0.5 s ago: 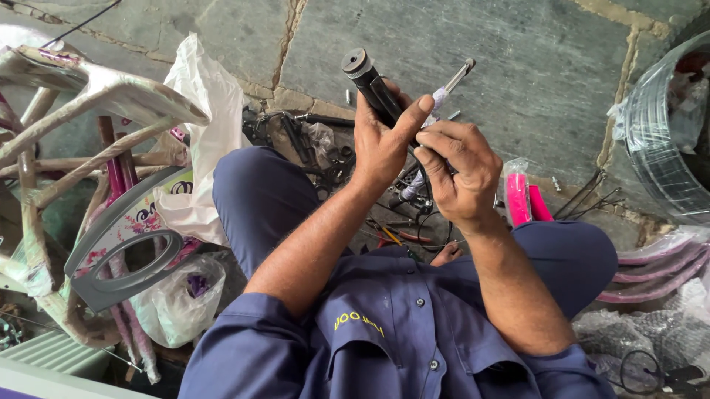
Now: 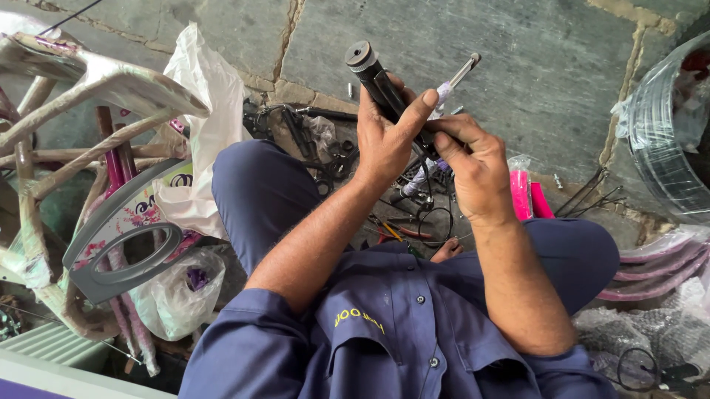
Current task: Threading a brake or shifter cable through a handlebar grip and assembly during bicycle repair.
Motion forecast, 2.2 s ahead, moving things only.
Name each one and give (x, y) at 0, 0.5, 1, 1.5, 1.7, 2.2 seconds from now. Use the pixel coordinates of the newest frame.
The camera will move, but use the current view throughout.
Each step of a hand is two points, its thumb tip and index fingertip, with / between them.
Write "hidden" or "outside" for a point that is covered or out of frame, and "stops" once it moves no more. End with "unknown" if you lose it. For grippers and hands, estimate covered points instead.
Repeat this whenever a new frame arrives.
bicycle handlebar assembly with black stem: (405, 117) (403, 114) (404, 112) (408, 122) (400, 129) (394, 130)
left hand: (431, 96)/(402, 87) (425, 92)/(397, 83) (430, 90)/(399, 82) (435, 100)/(388, 59) (427, 134)/(446, 98) (417, 160)/(419, 144)
right hand: (435, 137)/(427, 126) (425, 148)/(425, 123) (416, 146)/(432, 128) (427, 150)/(439, 132) (430, 154)/(441, 134) (435, 164)/(428, 150)

